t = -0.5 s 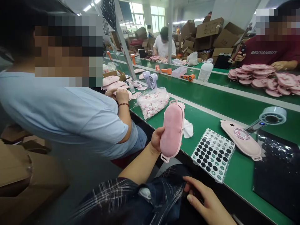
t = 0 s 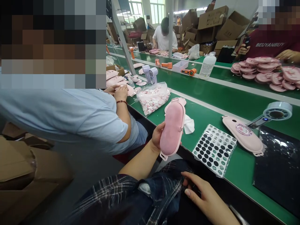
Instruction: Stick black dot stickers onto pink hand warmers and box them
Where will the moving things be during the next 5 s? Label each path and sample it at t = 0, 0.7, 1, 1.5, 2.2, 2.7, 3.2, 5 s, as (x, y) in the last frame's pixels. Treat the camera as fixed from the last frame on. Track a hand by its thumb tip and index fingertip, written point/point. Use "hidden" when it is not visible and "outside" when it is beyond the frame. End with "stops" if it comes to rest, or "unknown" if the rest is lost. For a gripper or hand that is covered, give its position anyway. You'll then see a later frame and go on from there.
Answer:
pink hand warmer: (172, 129) (152, 113) (153, 113) (154, 114) (154, 113) (154, 114) (161, 117) (161, 128)
left hand: (165, 120)/(179, 125) (158, 115)/(163, 108) (160, 115)/(164, 107) (161, 116)/(165, 108) (162, 114)/(167, 108) (162, 116)/(165, 109) (167, 119)/(171, 112) (151, 131)/(164, 120)
right hand: (185, 188)/(178, 173) (183, 190)/(177, 176) (183, 190)/(177, 176) (184, 192)/(178, 176) (218, 150)/(215, 144) (209, 138)/(204, 136) (211, 138)/(207, 136) unknown

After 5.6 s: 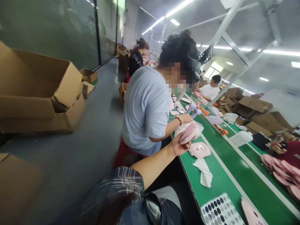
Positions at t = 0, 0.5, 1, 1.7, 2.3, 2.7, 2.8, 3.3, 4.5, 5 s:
pink hand warmer: (188, 134) (225, 186) outside outside outside outside outside outside hidden outside
left hand: (188, 131)/(194, 135) (221, 178)/(217, 166) (246, 208)/(248, 191) (240, 215)/(242, 212) (238, 222)/(239, 218) (228, 219)/(229, 215) outside/(228, 218) (232, 218)/(232, 219) (209, 165)/(211, 159) (207, 156)/(205, 140)

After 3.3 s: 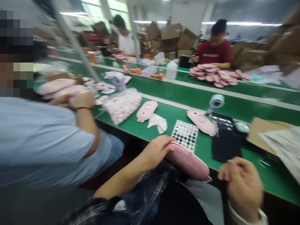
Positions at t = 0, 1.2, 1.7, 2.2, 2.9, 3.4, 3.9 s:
pink hand warmer: (187, 162) hidden (245, 152) stops
pink hand warmer: (147, 111) (147, 111) (150, 108) (165, 126) (188, 145) stops
left hand: (174, 146)/(177, 143) (153, 121)/(153, 114) (153, 113)/(144, 101) (162, 125)/(165, 124) (193, 163)/(182, 139) (193, 163)/(183, 140) (193, 165)/(182, 140)

